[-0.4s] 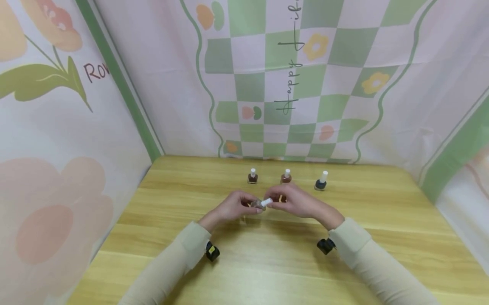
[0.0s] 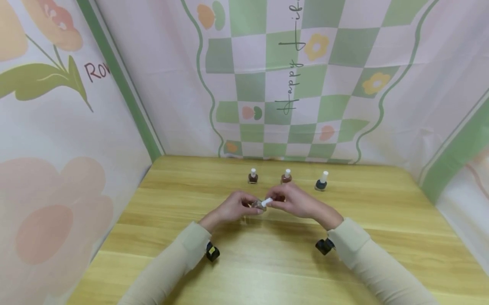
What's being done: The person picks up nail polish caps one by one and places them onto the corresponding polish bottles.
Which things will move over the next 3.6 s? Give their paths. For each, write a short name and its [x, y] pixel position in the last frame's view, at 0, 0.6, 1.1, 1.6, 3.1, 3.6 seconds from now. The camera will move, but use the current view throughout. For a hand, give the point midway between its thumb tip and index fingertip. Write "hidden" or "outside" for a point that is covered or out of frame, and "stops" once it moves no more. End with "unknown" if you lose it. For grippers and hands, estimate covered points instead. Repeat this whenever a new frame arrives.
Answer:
gray nail polish bottle with white cap: [262, 205] [260, 202] [261, 199] [258, 197] [232, 184] [221, 181]
left hand: [273, 210] [272, 208] [273, 203] [270, 201] [241, 187] [231, 184]
right hand: [275, 204] [272, 197] [271, 195] [269, 191] [240, 180] [231, 177]

